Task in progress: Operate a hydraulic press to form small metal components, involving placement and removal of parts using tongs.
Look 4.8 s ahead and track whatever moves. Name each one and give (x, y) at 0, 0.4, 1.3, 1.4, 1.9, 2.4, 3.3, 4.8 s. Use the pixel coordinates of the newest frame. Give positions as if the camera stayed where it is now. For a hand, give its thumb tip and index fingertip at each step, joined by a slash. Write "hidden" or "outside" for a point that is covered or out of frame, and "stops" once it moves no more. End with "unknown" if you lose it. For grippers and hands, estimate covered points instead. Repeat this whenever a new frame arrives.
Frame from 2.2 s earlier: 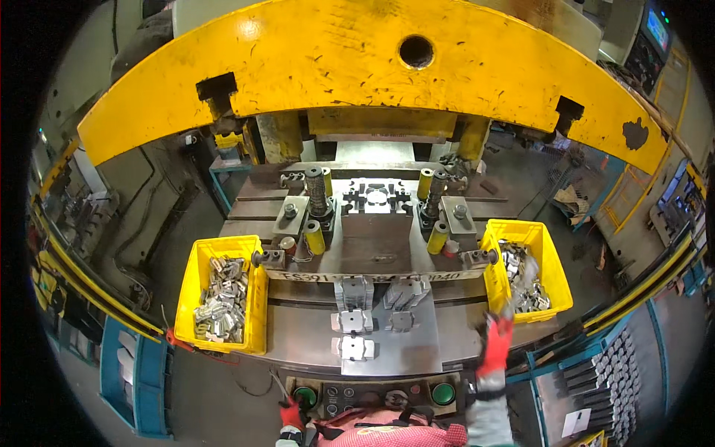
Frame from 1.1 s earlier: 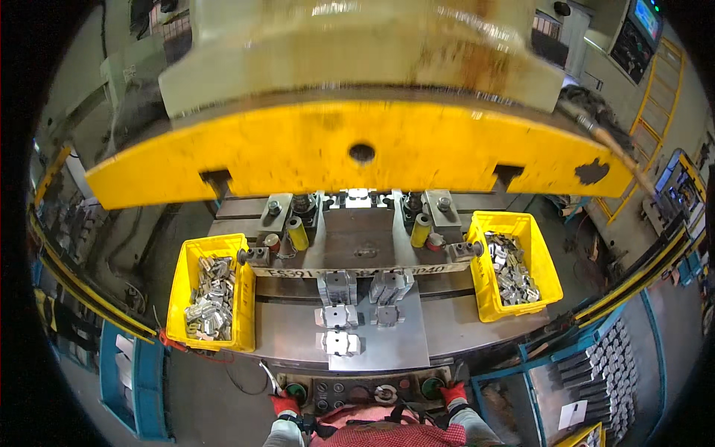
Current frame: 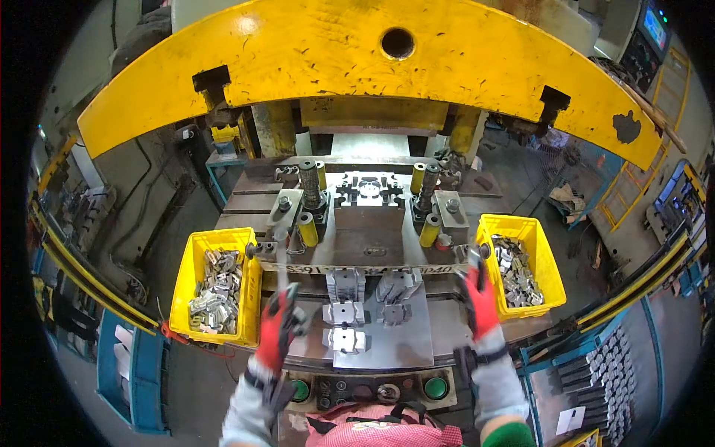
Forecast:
metal pick-up tongs: (281, 266) (354, 184) (229, 333) (213, 334) (210, 370) (254, 375) (270, 374) (325, 218)
metal pick-up tongs: (473, 248) (400, 185) (407, 332) (408, 325) (375, 202) (409, 204) (464, 375) (426, 211)
flat metal blank: (394, 314) (394, 314) (394, 312) (395, 302) (368, 189) (373, 190) (373, 190) hidden
small stamped metal piece: (357, 188) (359, 163) (212, 302) hidden hidden hidden hidden hidden
small stamped metal piece: (382, 188) (393, 164) hidden hidden hidden hidden hidden hidden
left hand: (289, 304)/(292, 292) (346, 205)/(354, 207) (255, 356)/(253, 343) (248, 363)/(249, 354) (236, 386)/(242, 391) (271, 391)/(273, 393) (296, 387)/(278, 386) (323, 257)/(329, 244)
right hand: (467, 279)/(470, 266) (399, 208)/(399, 205) (414, 361)/(415, 345) (416, 356)/(418, 338) (375, 222)/(379, 220) (402, 226)/(407, 218) (443, 390)/(464, 385) (427, 248)/(430, 233)

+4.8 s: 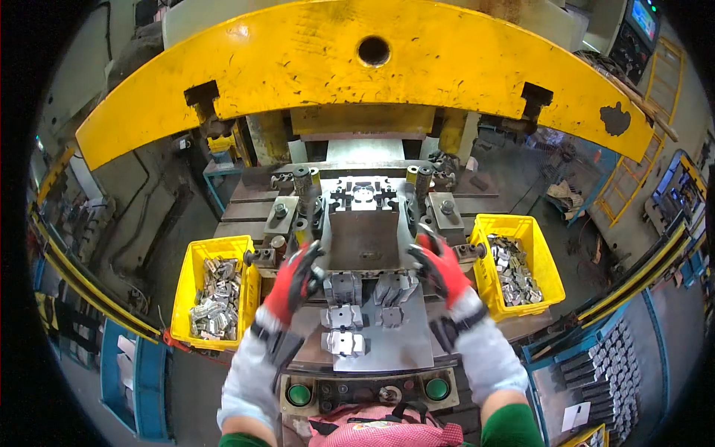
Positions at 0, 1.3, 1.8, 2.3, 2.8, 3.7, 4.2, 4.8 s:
metal pick-up tongs: (318, 226) (226, 337) (229, 358) (255, 383) (274, 381) (272, 377) (251, 391) (348, 198)
metal pick-up tongs: (418, 215) (404, 332) (382, 202) (416, 208) (468, 378) (464, 378) (486, 374) (385, 197)
flat metal blank: (390, 316) (389, 311) (368, 189) (363, 196) (363, 196) hidden hidden hidden
small stamped metal piece: (351, 193) (213, 311) hidden hidden hidden hidden hidden hidden
left hand: (317, 263)/(323, 251) (250, 370)/(252, 362) (252, 384)/(250, 377) (273, 400)/(274, 402) (296, 394)/(282, 396) (296, 395)/(271, 392) (267, 401)/(274, 404) (344, 221)/(352, 223)
right hand: (420, 251)/(422, 236) (413, 359)/(417, 341) (380, 226)/(385, 220) (413, 247)/(420, 234) (461, 391)/(480, 385) (442, 393)/(465, 387) (475, 383)/(489, 387) (388, 224)/(390, 217)

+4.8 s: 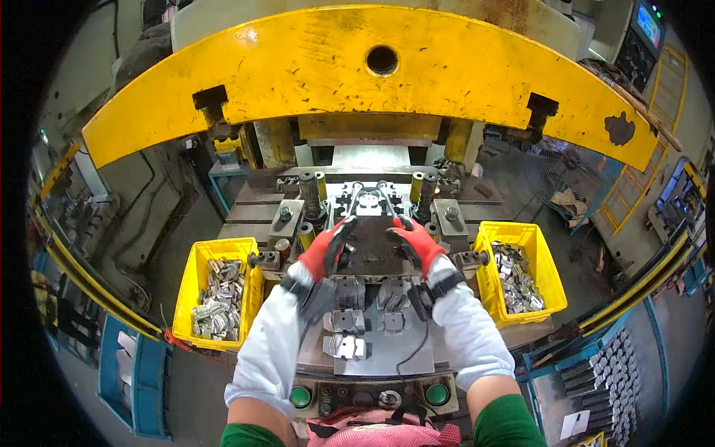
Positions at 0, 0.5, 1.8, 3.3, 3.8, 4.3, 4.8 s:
metal pick-up tongs: (352, 203) (244, 265) (221, 359) (231, 374) (257, 390) (255, 382) (266, 389)
metal pick-up tongs: (389, 203) (512, 266) (397, 235) (379, 211) (481, 263) (396, 223) (414, 219)
flat metal blank: (392, 322) (392, 322) (382, 210) (365, 199) stops
small stamped metal piece: (356, 192) (227, 229) hidden hidden hidden hidden hidden
small stamped metal piece: (382, 192) (519, 235) hidden hidden hidden hidden hidden
left hand: (348, 227)/(356, 228) (255, 304)/(261, 295) (250, 387)/(249, 378) (257, 397)/(256, 393) (277, 406)/(277, 407) (272, 398)/(273, 398) (286, 405)/(283, 406)
right hand: (392, 230)/(394, 223) (497, 308)/(509, 289) (410, 276)/(411, 255) (378, 233)/(383, 229) (466, 294)/(471, 283) (398, 253)/(407, 233) (405, 244)/(405, 236)

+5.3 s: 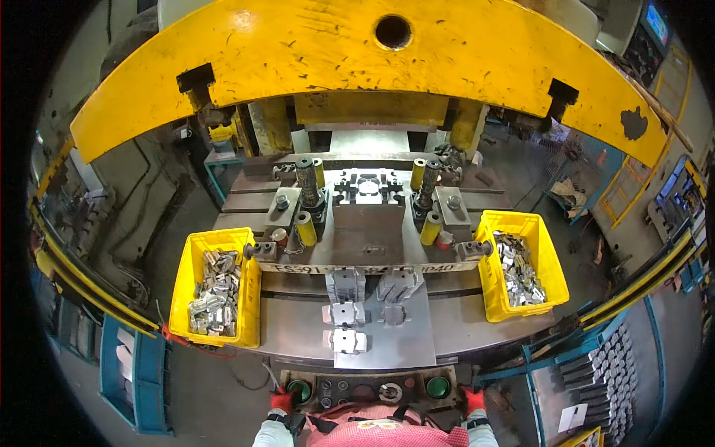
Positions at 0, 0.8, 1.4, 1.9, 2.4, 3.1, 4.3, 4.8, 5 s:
metal pick-up tongs: (273, 377) (265, 379) (276, 376) (253, 312) (350, 187) (235, 320) (230, 371) (266, 381) (275, 379)
metal pick-up tongs: (474, 375) (457, 372) (466, 374) (496, 261) (397, 185) (421, 337) (375, 199) (477, 256) (521, 351)
flat metal blank: (393, 315) (393, 315) (393, 315) (393, 315) (393, 315) (393, 315) (369, 188) stops
small stamped metal piece: hidden hidden hidden (352, 191) (352, 164) hidden hidden hidden hidden
small stamped metal piece: hidden hidden hidden (377, 190) (390, 160) hidden hidden hidden hidden
left hand: (294, 390)/(278, 391) (289, 398)/(266, 387) (291, 393)/(278, 391) (261, 337)/(259, 322) (345, 213)/(351, 214) (251, 352)/(260, 349) (253, 394)/(254, 391) (283, 396)/(284, 398) (295, 392)/(292, 394)
right hand: (460, 390)/(478, 386) (435, 387)/(458, 382) (449, 385)/(462, 382) (481, 297)/(487, 281) (396, 218)/(403, 203) (431, 366)/(437, 347) (366, 222)/(375, 216) (460, 291)/(476, 274) (496, 362)/(512, 359)

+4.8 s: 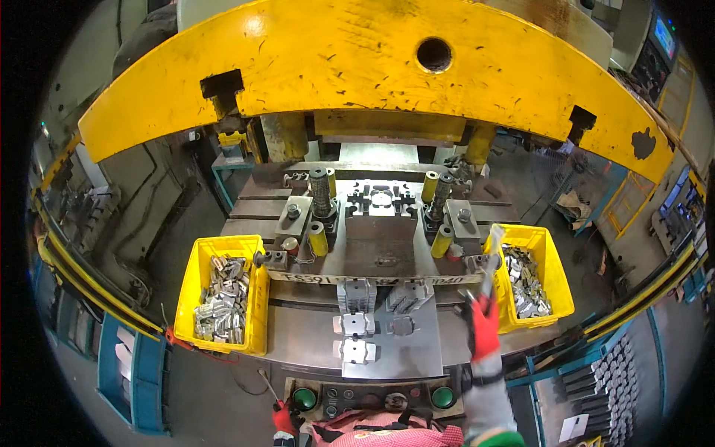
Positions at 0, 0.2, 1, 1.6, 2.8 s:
metal pick-up tongs: (269, 386) (279, 384) (276, 377) (271, 378) (354, 202)
metal pick-up tongs: (490, 268) (527, 362) (469, 384) (466, 383) (433, 206)
left hand: (287, 402)/(287, 404) (299, 398)/(295, 400) (300, 396)/(274, 391) (297, 394)/(276, 389) (347, 237)/(354, 232)
right hand: (472, 302)/(488, 286) (503, 373)/(518, 370) (446, 398)/(470, 393) (447, 395)/(464, 393) (428, 243)/(437, 227)

